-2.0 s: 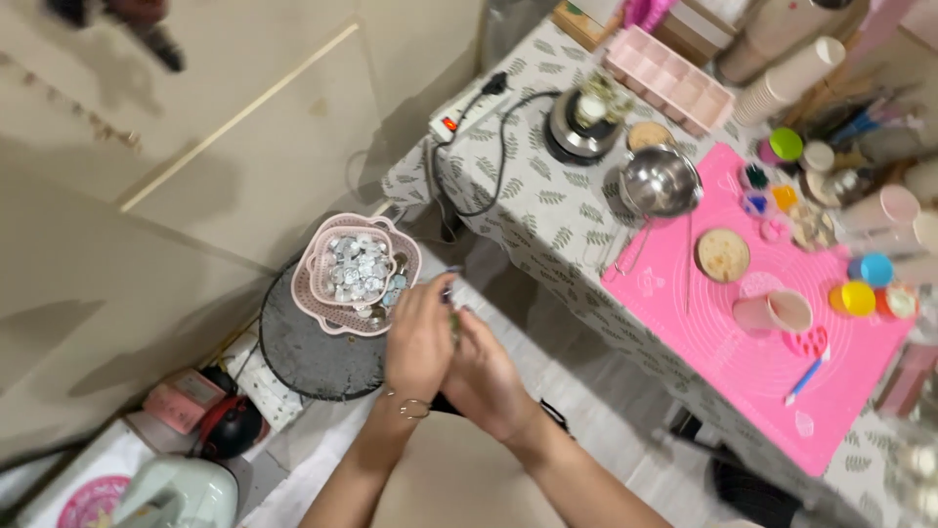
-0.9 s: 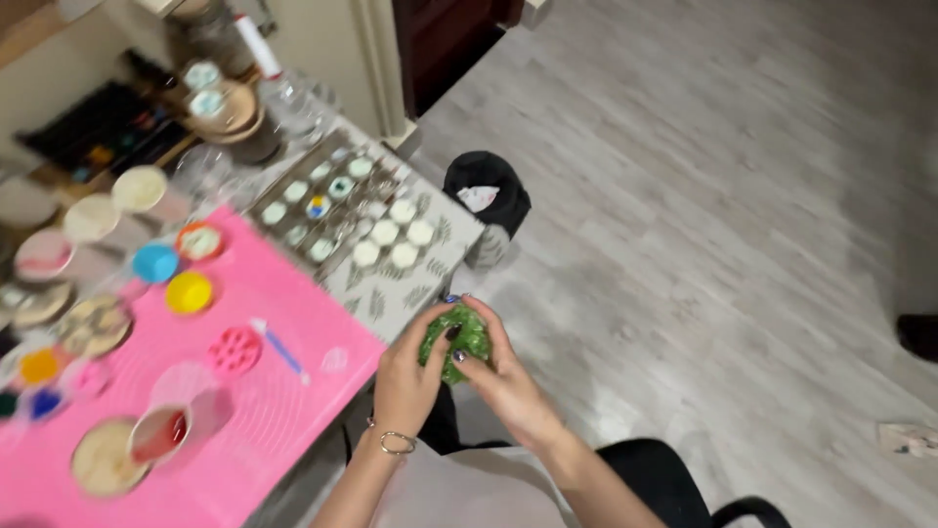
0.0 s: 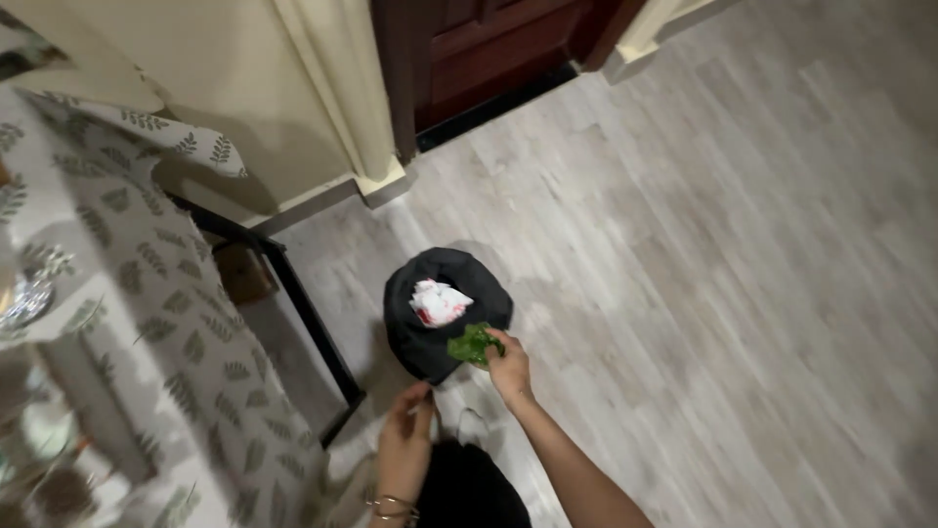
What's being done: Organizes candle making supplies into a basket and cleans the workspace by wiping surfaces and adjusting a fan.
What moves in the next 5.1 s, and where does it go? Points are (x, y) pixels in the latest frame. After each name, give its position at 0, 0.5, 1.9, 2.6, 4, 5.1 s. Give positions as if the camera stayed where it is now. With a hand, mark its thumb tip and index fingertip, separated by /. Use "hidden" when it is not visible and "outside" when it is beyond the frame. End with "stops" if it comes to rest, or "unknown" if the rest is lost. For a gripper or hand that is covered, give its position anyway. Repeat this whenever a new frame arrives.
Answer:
crumpled green plastic bag: (473, 346) (463, 350) outside outside outside outside
left hand: (426, 398)/(424, 386) (468, 323)/(436, 291) unknown
right hand: (493, 345)/(490, 330) (473, 329)/(456, 330) unknown

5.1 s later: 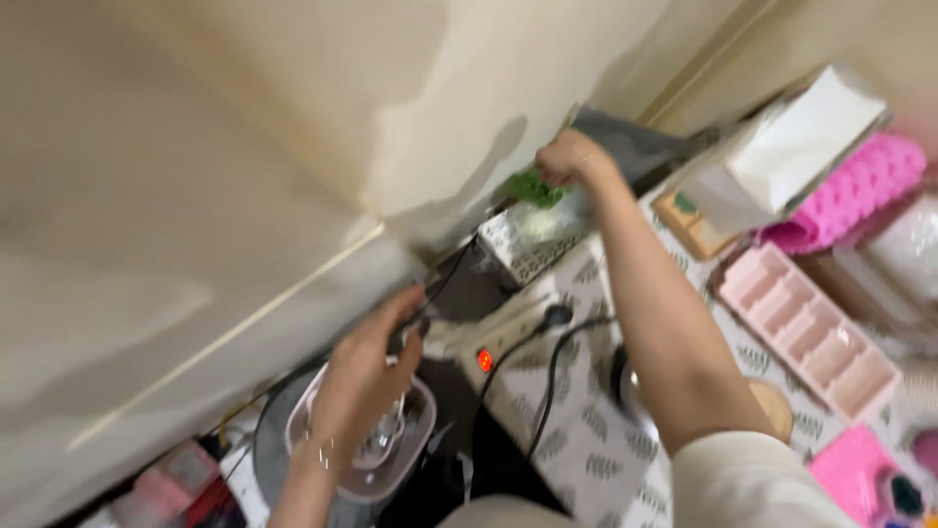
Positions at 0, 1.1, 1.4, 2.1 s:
crumpled green plastic bag: (535, 188) (594, 117) stops
left hand: (418, 334)/(416, 286) (371, 473)/(361, 420) (474, 508)/(470, 450) outside
right hand: (544, 161)/(547, 174) (516, 448)/(509, 444) (550, 475)/(535, 466) outside

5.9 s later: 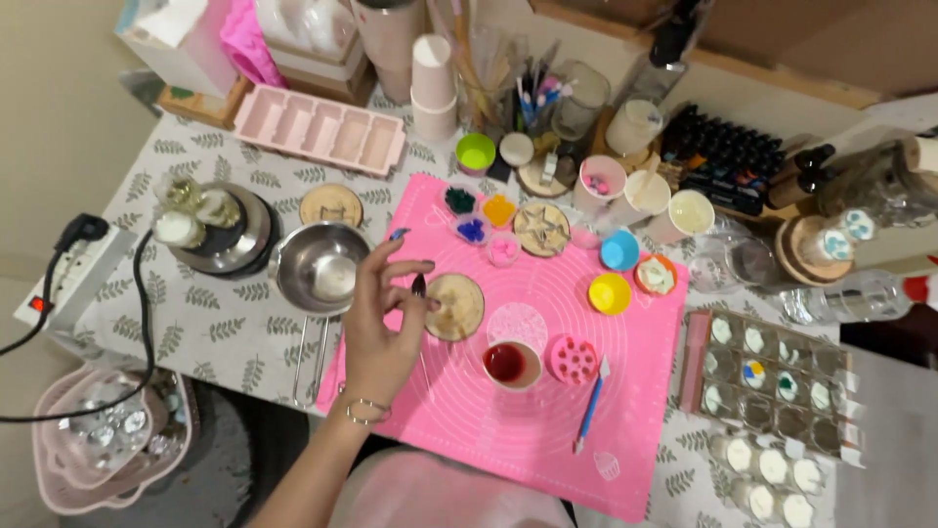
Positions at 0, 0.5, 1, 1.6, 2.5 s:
left hand: (415, 295)/(397, 238) (260, 324)/(241, 266) (356, 393)/(340, 364) (485, 343)/(473, 317) (556, 320)/(540, 285)

